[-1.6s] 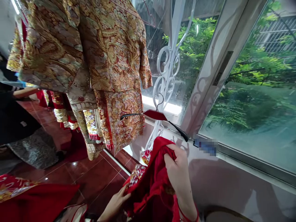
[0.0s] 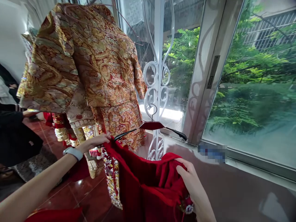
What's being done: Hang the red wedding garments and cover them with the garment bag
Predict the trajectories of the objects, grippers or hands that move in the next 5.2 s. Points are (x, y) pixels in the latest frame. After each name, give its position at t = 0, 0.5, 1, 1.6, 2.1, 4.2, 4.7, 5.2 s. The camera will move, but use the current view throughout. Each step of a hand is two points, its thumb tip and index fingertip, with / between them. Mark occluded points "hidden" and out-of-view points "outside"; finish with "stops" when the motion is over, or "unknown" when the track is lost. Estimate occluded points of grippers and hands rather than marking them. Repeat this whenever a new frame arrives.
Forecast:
red embroidered velvet cape: (146, 188) (156, 192) (169, 199) (167, 179) (156, 175) (144, 185) (146, 188) (147, 182)
red and black clothes hanger: (152, 126) (153, 125) (160, 121) (153, 126) (153, 125) (152, 127) (152, 128) (150, 125)
left hand: (109, 144)/(110, 145) (124, 133)/(124, 133) (151, 138)/(145, 141) (139, 137)/(138, 140) (139, 136)/(138, 139) unknown
right hand: (177, 166)/(171, 161) (188, 172)/(182, 166) (197, 178)/(189, 171) (208, 137)/(205, 137) (186, 120)/(181, 121) (178, 138)/(174, 133) (178, 141)/(173, 132) (176, 139)/(172, 132)

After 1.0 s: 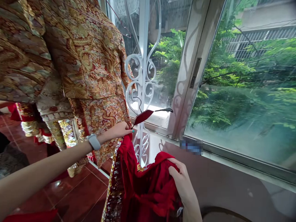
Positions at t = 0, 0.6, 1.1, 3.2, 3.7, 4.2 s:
red embroidered velvet cape: (143, 188) (145, 171) (135, 168) (122, 178) (122, 180) (126, 175)
red and black clothes hanger: (143, 117) (137, 122) (137, 121) (135, 122) (135, 124) (134, 120)
left hand: (133, 133)/(126, 136) (120, 132)/(120, 135) (121, 131)/(120, 134) unknown
right hand: (170, 167)/(165, 162) (186, 132)/(183, 132) (167, 116)/(163, 117) (159, 133)/(156, 128) stops

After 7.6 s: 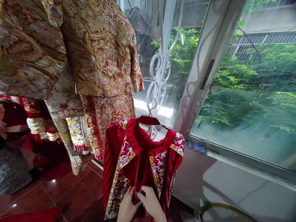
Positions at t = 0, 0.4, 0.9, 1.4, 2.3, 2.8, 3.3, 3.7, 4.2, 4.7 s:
red embroidered velvet cape: (140, 170) (140, 169) (138, 174) (136, 171) (137, 173) (135, 173) (133, 178) (137, 181) (143, 175) (142, 170)
left hand: (138, 199)/(138, 194) (135, 198)/(136, 202) (136, 192)/(138, 200) (133, 193)/(134, 190) (114, 132)/(115, 128) (116, 130)/(119, 126) (84, 134)/(96, 126) (92, 162)/(99, 150) (130, 127)/(132, 123) (129, 127)/(131, 123)
right hand: (138, 193)/(141, 199) (137, 178)/(140, 187) (143, 156)/(145, 166) (147, 160)/(146, 170) (162, 124)/(156, 122) (166, 133)/(163, 127) (169, 134)/(166, 131) (174, 133)/(169, 128) (179, 131)/(178, 135) (172, 126)/(172, 129)

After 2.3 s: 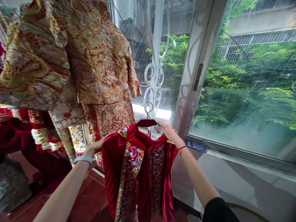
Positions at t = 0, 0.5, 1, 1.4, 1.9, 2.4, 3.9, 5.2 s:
red embroidered velvet cape: (140, 174) (138, 173) (136, 178) (140, 181) (146, 175) (144, 170) (143, 175) (140, 174)
left hand: (116, 136)/(116, 132) (117, 134)/(120, 130) (88, 140)/(99, 131) (96, 166)/(103, 155) (131, 130)/(132, 127) (130, 131)/(132, 126) (122, 130)/(125, 132) (150, 166)/(152, 173)
right hand: (160, 126)/(155, 124) (165, 133)/(162, 128) (168, 135)/(165, 132) (172, 133)/(167, 129) (176, 131)/(176, 134) (169, 126)/(170, 130) (175, 129)/(170, 126) (148, 179)/(144, 184)

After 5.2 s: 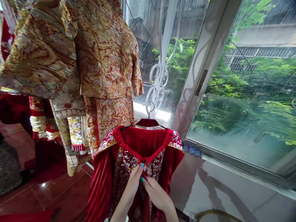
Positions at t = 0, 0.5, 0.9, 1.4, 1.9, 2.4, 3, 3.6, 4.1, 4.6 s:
red embroidered velvet cape: (134, 173) (136, 174) (135, 175) (136, 177) (133, 178) (137, 180) (136, 178) (137, 177) (133, 177) (134, 176)
left hand: (145, 166)/(146, 172) (142, 172)/(145, 171) (138, 175)/(137, 186) (139, 172)/(139, 182) (139, 181)/(139, 193) (141, 166)/(143, 166) (138, 158)/(141, 156) (139, 157)/(142, 159) (142, 156)/(146, 162) (145, 156)/(146, 162)
right hand: (142, 178)/(137, 182) (136, 162)/(135, 172) (131, 148)/(135, 155) (130, 150)/(134, 154) (137, 137)/(140, 137) (139, 140)/(144, 141) (144, 150)/(143, 155) (146, 157)/(142, 157) (133, 141)/(137, 144) (139, 141)/(144, 143)

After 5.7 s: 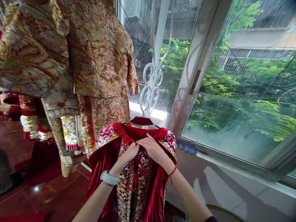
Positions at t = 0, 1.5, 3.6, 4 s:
red embroidered velvet cape: (132, 173) (133, 172) (126, 171) (131, 172)
right hand: (144, 145)/(135, 142) (139, 149)/(135, 148) (160, 138)/(158, 140) (156, 142)/(154, 139)

